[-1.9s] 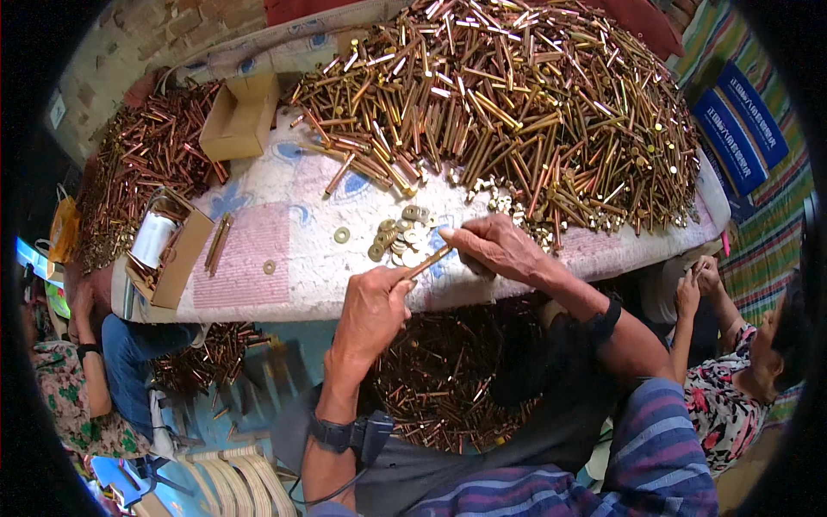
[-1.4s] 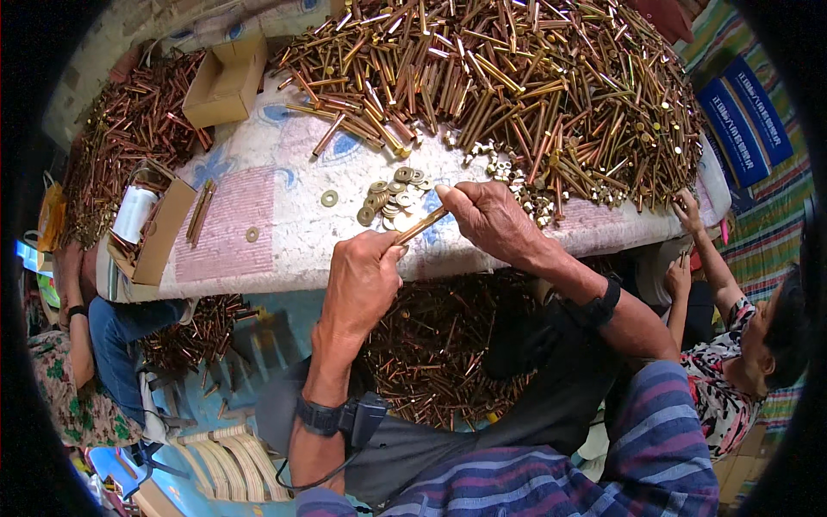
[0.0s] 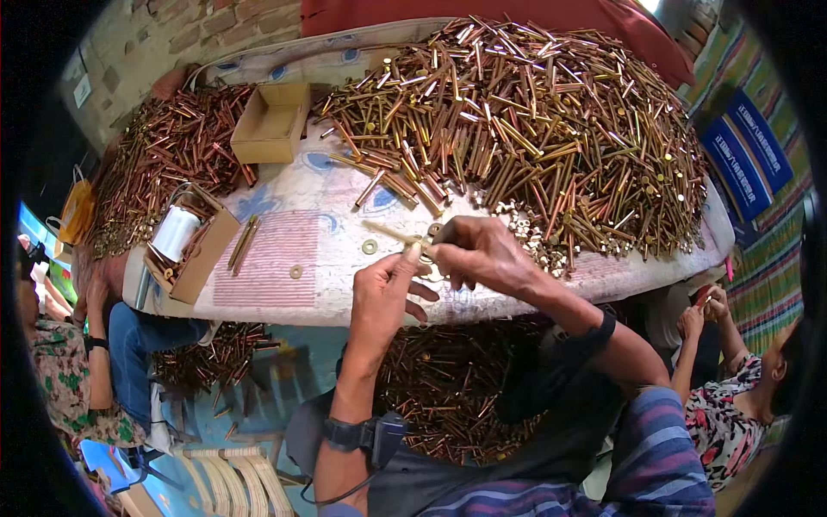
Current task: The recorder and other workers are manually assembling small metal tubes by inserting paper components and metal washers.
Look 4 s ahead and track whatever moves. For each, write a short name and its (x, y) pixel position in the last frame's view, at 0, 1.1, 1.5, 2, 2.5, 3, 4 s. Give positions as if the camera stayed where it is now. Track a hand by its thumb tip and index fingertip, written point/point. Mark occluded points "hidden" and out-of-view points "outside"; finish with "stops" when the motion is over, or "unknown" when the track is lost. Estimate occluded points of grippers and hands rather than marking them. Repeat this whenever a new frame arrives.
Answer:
long brass bolt: (398, 237) (372, 237) (398, 241) (419, 246) (409, 252) (376, 232) (420, 249)
flat metal washer: hidden hidden (443, 237) (432, 209) (417, 224) (375, 252) (412, 264)
left hand: (418, 252)/(429, 265) (386, 249)/(397, 260) (412, 262)/(418, 273) (422, 272)/(421, 285) (406, 271)/(405, 278) (386, 260)/(388, 259) (412, 275)/(418, 265)
right hand: (440, 249)/(442, 255) (443, 233)/(456, 224) (442, 231)/(456, 240) (435, 206)/(435, 216) (421, 217)/(422, 237) (413, 206)/(422, 200) (508, 183)/(501, 188)

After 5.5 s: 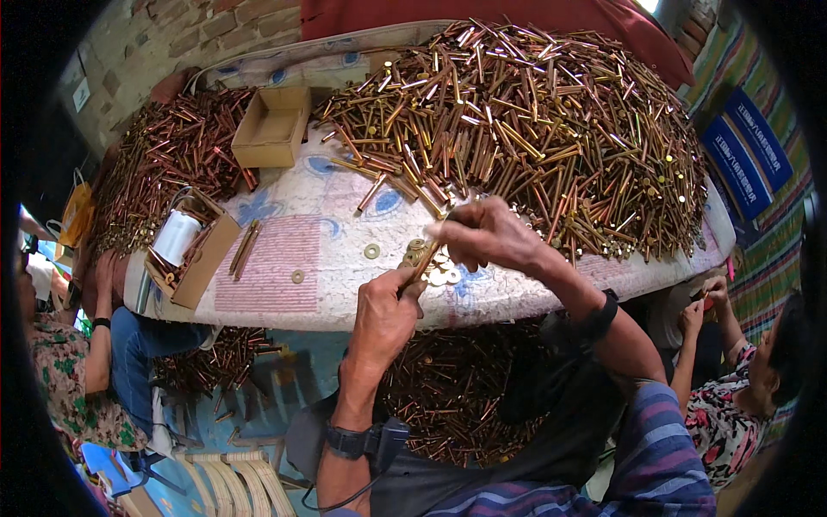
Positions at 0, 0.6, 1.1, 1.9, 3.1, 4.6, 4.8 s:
long brass bolt: (421, 265) (417, 255) (429, 264) (423, 267) (430, 280) (437, 295) (434, 296)
copper-colored metal tube: (426, 256) (421, 250) (433, 259) (426, 264) (433, 278) (440, 293) (437, 294)
small metal nut: hidden hidden (470, 235) (454, 246) (463, 261) hidden hidden
left hand: (416, 285)/(418, 275) (404, 279)/(406, 271) (416, 284)/(419, 279) (407, 290)/(409, 278) (407, 298)/(412, 289) (418, 311)/(424, 304) (421, 310)/(426, 301)
right hand: (435, 222)/(450, 245) (449, 204)/(462, 202) (473, 232)/(474, 230) (468, 253)/(458, 244) (468, 273)/(463, 255) (468, 275)/(487, 276) (468, 280)/(484, 281)

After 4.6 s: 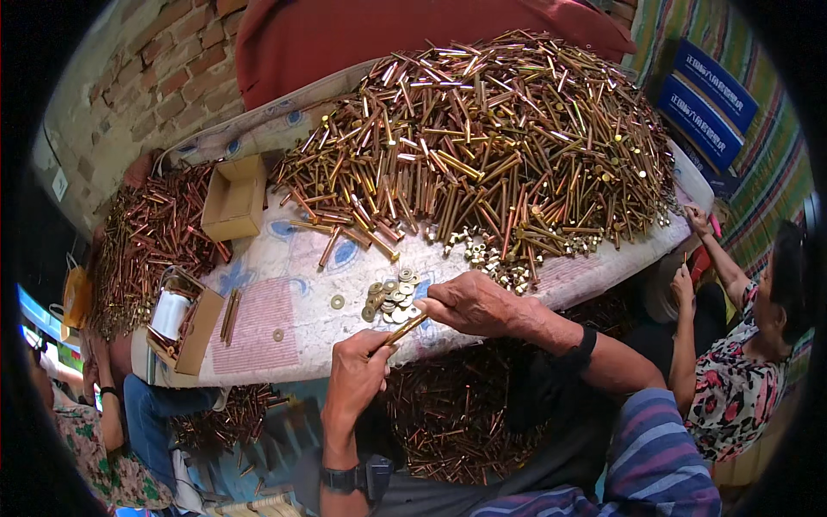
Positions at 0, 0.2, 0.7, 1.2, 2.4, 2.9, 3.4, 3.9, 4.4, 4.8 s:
long brass bolt: (379, 243) (379, 243) (379, 243) (379, 243) (379, 243) (379, 243) (379, 243) (379, 243) (380, 252) (348, 311)
left hand: (389, 347)/(395, 340) (391, 347)/(396, 337) (389, 346)/(394, 339) (386, 345)/(391, 337) (380, 339)/(384, 329) (384, 344)/(390, 337) (399, 357)/(397, 341) (392, 347)/(385, 338) (379, 329)/(383, 335) (357, 312)/(373, 318)
right hand: (424, 308)/(445, 305) (424, 313)/(444, 310) (416, 306)/(437, 308) (413, 305)/(439, 304) (410, 299)/(443, 318) (413, 310)/(446, 320) (422, 312)/(462, 329) (398, 262)/(421, 261) (411, 258)/(420, 268) (394, 295)/(396, 298)

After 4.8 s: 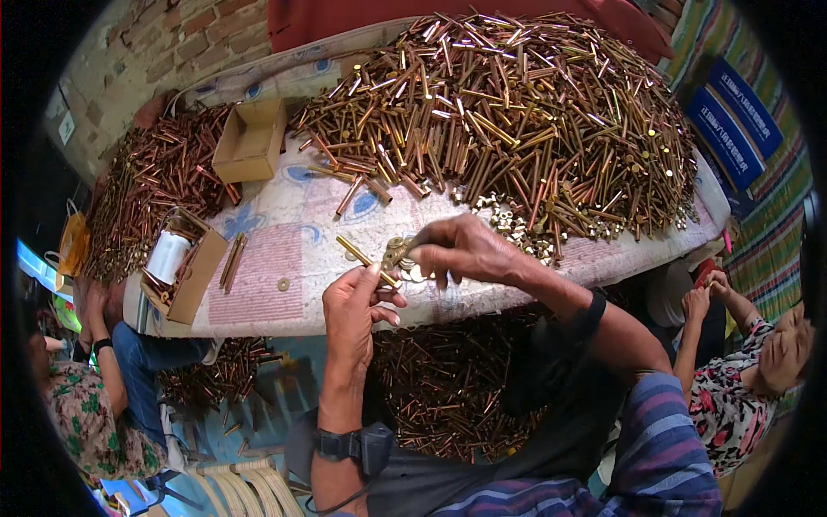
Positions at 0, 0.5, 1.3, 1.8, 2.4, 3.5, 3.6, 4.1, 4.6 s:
long brass bolt: (367, 262) (367, 253) (410, 265) (400, 254) (392, 244) (408, 260) (405, 262) (411, 273) (399, 264)
flat metal washer: hidden hidden (420, 239) (395, 262) (390, 264) (395, 277) (394, 277) (404, 281) hidden
copper-colored metal tube: hidden hidden hidden hidden hidden (450, 216) (447, 218) (433, 249) (404, 257)
left hand: (376, 264)/(391, 273) (371, 266)/(382, 270) (406, 288)/(406, 276) (398, 280)/(403, 278) (395, 278)/(400, 275) (395, 287)/(404, 278) stops
right hand: (419, 250)/(418, 254) (428, 237)/(446, 230) (425, 225)/(418, 234) (403, 256)/(403, 258) (441, 188)/(453, 187) (474, 188)/(471, 205) (472, 188)/(468, 205) (454, 214)/(461, 233) (420, 204)/(420, 218)

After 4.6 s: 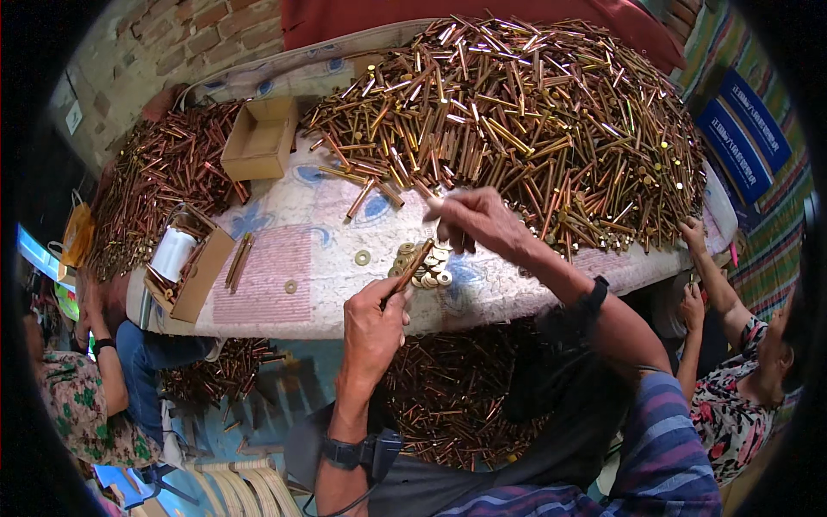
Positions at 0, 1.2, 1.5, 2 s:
long brass bolt: (410, 270) (417, 270) (432, 271) (430, 275)
copper-colored metal tube: (415, 264) (422, 263) (436, 268) (434, 271)
small metal nut: hidden (454, 216) (456, 245) (457, 253)
right hand: (433, 210)/(432, 224) (457, 214)/(458, 219) (460, 239)/(460, 247) (460, 263)/(454, 246)

